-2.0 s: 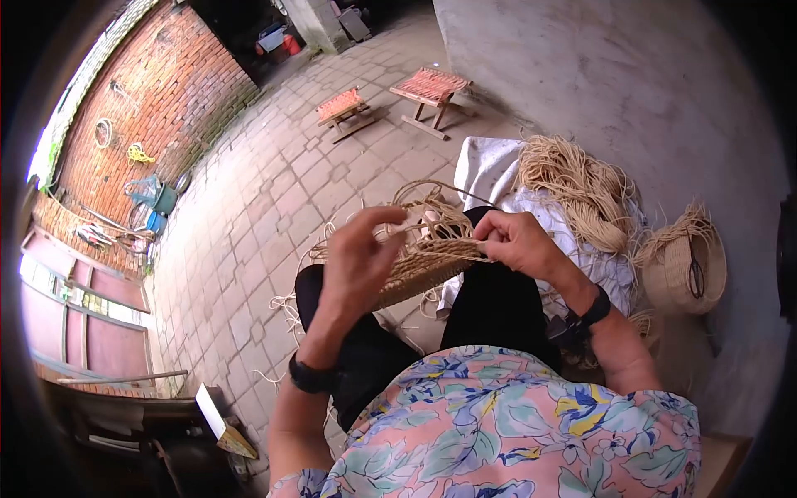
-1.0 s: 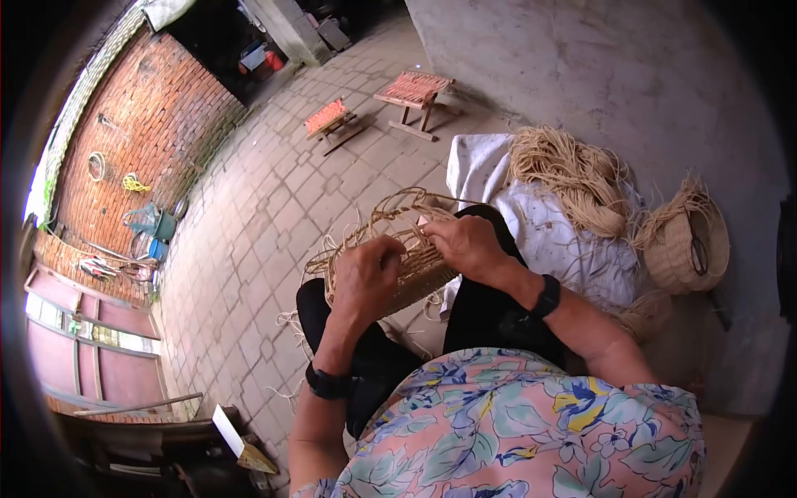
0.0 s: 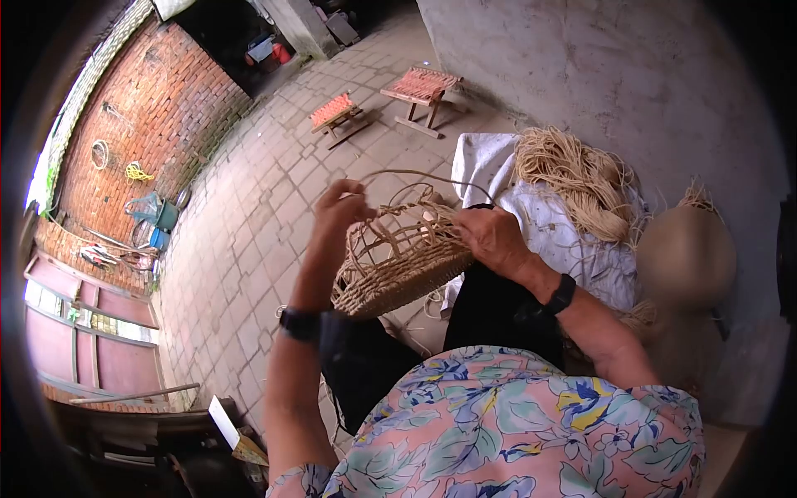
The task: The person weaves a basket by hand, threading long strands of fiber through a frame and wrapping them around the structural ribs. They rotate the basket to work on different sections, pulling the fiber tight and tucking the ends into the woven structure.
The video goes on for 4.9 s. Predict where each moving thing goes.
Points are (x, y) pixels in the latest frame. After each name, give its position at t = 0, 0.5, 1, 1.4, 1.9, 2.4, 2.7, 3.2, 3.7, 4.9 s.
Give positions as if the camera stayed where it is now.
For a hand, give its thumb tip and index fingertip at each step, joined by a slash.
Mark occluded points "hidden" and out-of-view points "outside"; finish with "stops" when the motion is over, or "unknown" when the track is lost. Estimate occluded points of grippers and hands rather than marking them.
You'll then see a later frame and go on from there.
partly woven basket: (398, 258) (385, 263) (405, 254) (412, 256) (393, 262) (382, 262) (380, 261) (381, 264) (377, 269) (395, 259)
long fiber weaving strand: (417, 173) (318, 275) (422, 228) (425, 235) (378, 280) (363, 281) (359, 283) (358, 290) (283, 271) (307, 285)
left hand: (358, 193)/(364, 185) (300, 280)/(301, 271) (384, 259)/(393, 246) (411, 255)/(415, 235) (342, 290)/(340, 281) (328, 288)/(324, 281) (330, 293)/(325, 289) (327, 302)/(329, 294) (243, 255)/(241, 251) (292, 301)/(289, 298)
right hand: (459, 229)/(465, 223) (447, 238)/(433, 233) (460, 212)/(454, 202) (445, 237)/(452, 231) (433, 270)/(440, 265) (402, 271)/(416, 262) (397, 273)/(410, 267) (405, 274)/(421, 270) (405, 281)/(419, 275) (539, 243)/(547, 239)

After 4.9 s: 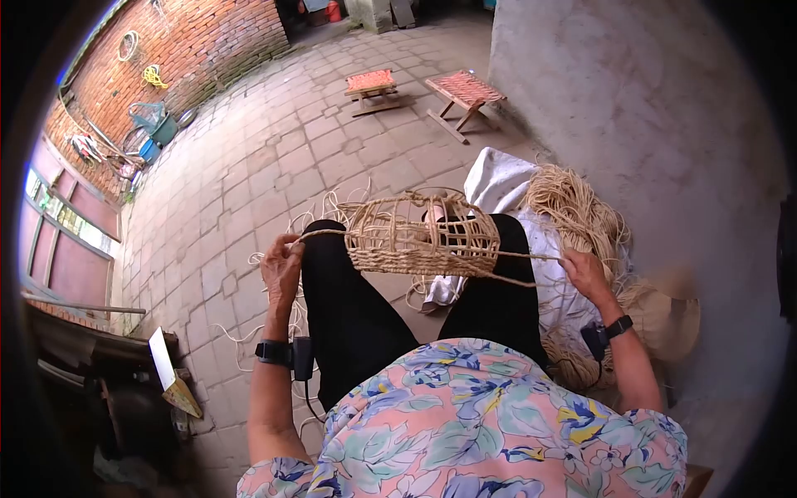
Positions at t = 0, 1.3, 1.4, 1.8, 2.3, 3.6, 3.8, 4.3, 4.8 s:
long fiber weaving strand: (326, 232) (326, 235) (310, 250) (306, 268) (328, 254) (520, 269) (488, 256) (530, 256) (340, 268)
left hand: (299, 245)/(297, 240) (306, 244)/(305, 240) (271, 255)/(269, 250) (207, 304)/(188, 287) (331, 274)/(327, 247) (323, 246)/(316, 225) (351, 232)/(358, 205) (180, 303)/(170, 297) (325, 259)/(325, 253)
right hand: (555, 262)/(561, 261) (461, 250)/(470, 244) (477, 254)/(488, 252) (581, 259)/(587, 260) (482, 256)/(488, 245) (551, 251)/(554, 240) (491, 265)/(492, 272) (617, 277)/(613, 282) (483, 254)/(479, 237)

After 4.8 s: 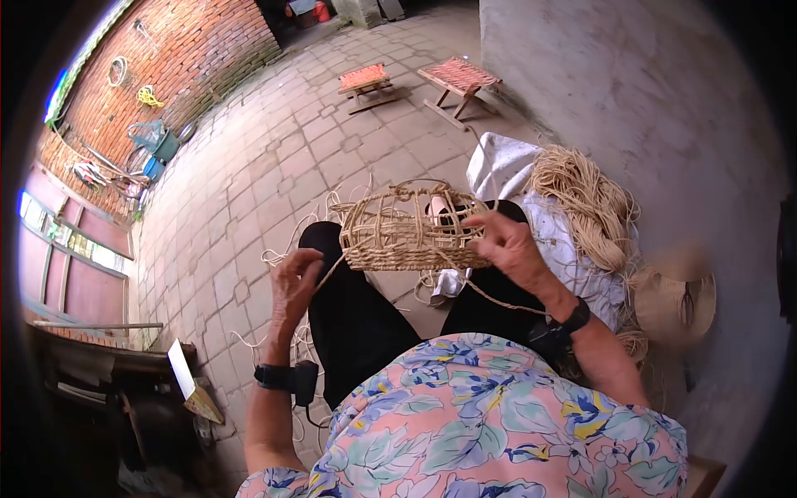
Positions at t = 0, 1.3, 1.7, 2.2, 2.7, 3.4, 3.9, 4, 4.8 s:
partly woven basket: (413, 230) (428, 226) (421, 226) (415, 229) (429, 222) (443, 221) (440, 221) (442, 220) (482, 225)
long fiber weaving strand: (330, 271) (480, 257) (506, 249) (516, 269) (509, 290) (476, 295) (470, 290) (471, 289) (497, 223)
left hand: (318, 263)/(317, 258) (410, 267)/(410, 233) (416, 267)/(419, 247) (370, 255)/(371, 246) (503, 272)/(500, 221) (423, 254)/(419, 250) (406, 239)/(402, 236) (405, 241)/(401, 237) (437, 228)/(441, 209)
right hand: (473, 247)/(469, 229) (505, 276)/(502, 287) (530, 253)/(524, 267) (585, 246)/(581, 242) (501, 241)/(502, 237) (458, 236)/(468, 233) (469, 241)/(476, 203) (467, 241)/(471, 208) (530, 220)/(537, 218)

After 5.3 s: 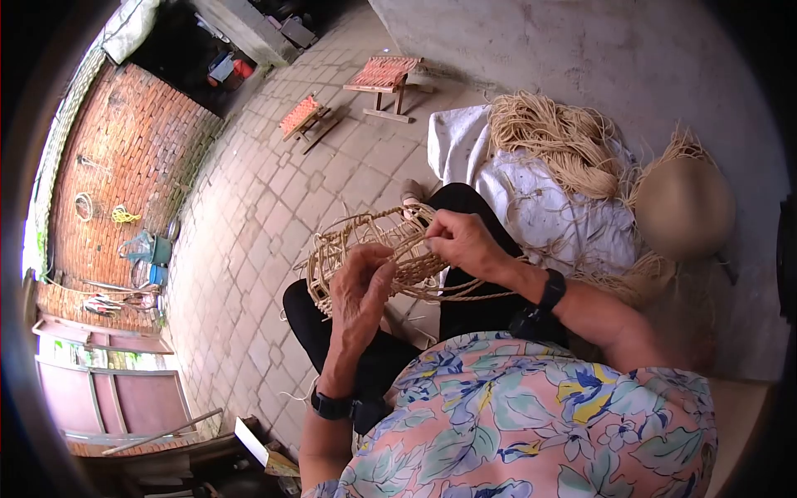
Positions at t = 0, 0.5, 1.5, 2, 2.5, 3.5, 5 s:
partly woven basket: (389, 249) (374, 250) (366, 259) (360, 251) (367, 265) (386, 262) (384, 252)
long fiber weaving strand: (442, 293) (449, 288) (420, 308) (441, 301) (422, 311) (437, 309) (485, 207)
left hand: (392, 267)/(388, 251) (405, 260)/(407, 254) (359, 277)/(360, 263) (394, 258)/(389, 230) (330, 279)/(328, 272) (328, 260)/(322, 255) (245, 358)/(247, 359)
right hand: (428, 240)/(433, 237) (435, 241)/(436, 208) (413, 220)/(411, 217) (415, 204)/(420, 201) (386, 225)/(394, 223) (422, 245)/(428, 249) (528, 184)/(529, 164)

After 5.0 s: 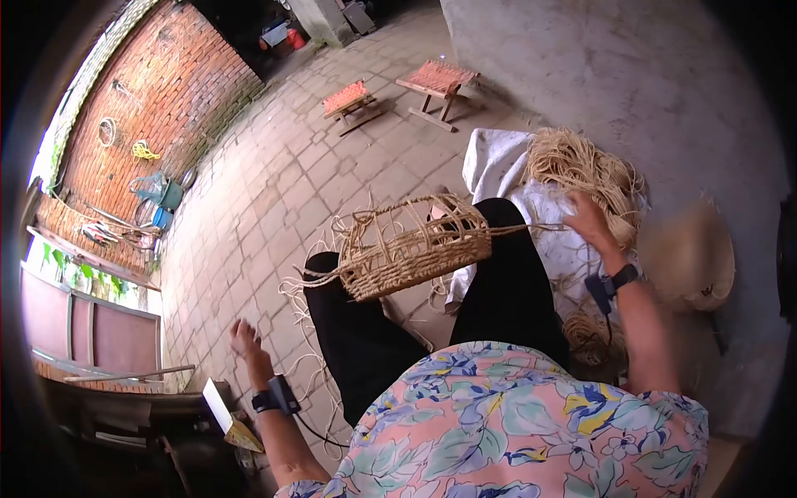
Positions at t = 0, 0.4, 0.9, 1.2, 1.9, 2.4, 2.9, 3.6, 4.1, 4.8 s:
partly woven basket: (412, 247) (414, 246) (415, 244) (412, 246) (411, 249) (407, 247) (396, 248) (390, 252) (396, 249) (414, 242)
long fiber weaving strand: (517, 228) (510, 229) (498, 229) (517, 227) (497, 233) (531, 240) (495, 246) (497, 250) (497, 250) (507, 224)
left hand: (241, 319)/(243, 321) (364, 275)/(361, 260) (380, 301)/(376, 284) (361, 296)/(354, 292) (357, 328)/(352, 326) (339, 297)/(335, 288) (389, 297)/(374, 267) (365, 305)/(355, 285) (376, 298)/(362, 279) (437, 269)/(429, 243)
right hand: (563, 215)/(568, 197) (542, 226)/(549, 234) (508, 232)/(508, 211) (546, 225)/(549, 235) (509, 234)/(515, 245) (603, 243)/(610, 242) (418, 263)/(399, 256) (427, 252)/(410, 248) (427, 254)/(412, 248) (501, 228)/(486, 228)

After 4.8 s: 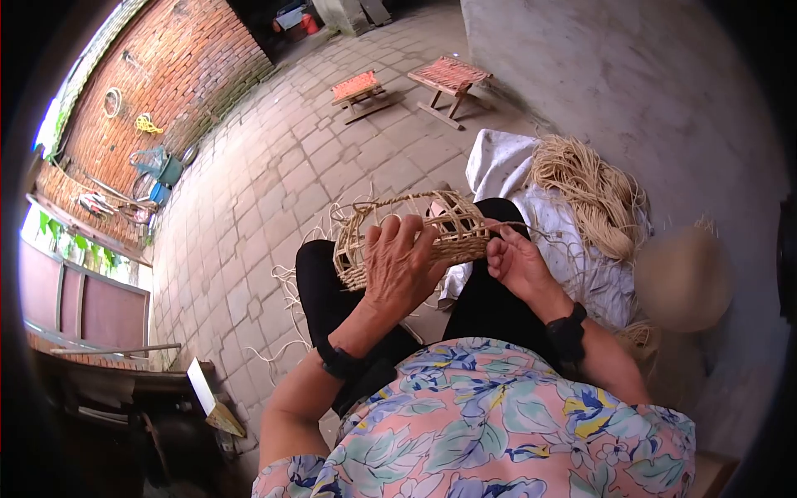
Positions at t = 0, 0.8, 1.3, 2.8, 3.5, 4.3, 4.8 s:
partly woven basket: (417, 234) (399, 240) (405, 240) (402, 230) (403, 229) (410, 236) (421, 239)
long fiber weaving strand: (513, 224) (508, 227) (495, 214) (430, 215) (423, 241) (416, 336) (498, 315)
left hand: (440, 263)/(434, 236) (433, 240)/(434, 226) (362, 248)/(360, 241) (415, 228)/(417, 224) (414, 270)/(417, 261) (390, 254)/(391, 248) (394, 220)/(398, 214)
right hand: (506, 227)/(490, 226) (489, 230)/(486, 234) (449, 221)/(447, 226) (436, 224)/(444, 221) (424, 238)/(432, 237) (428, 236)/(430, 226) (469, 224)/(472, 217)

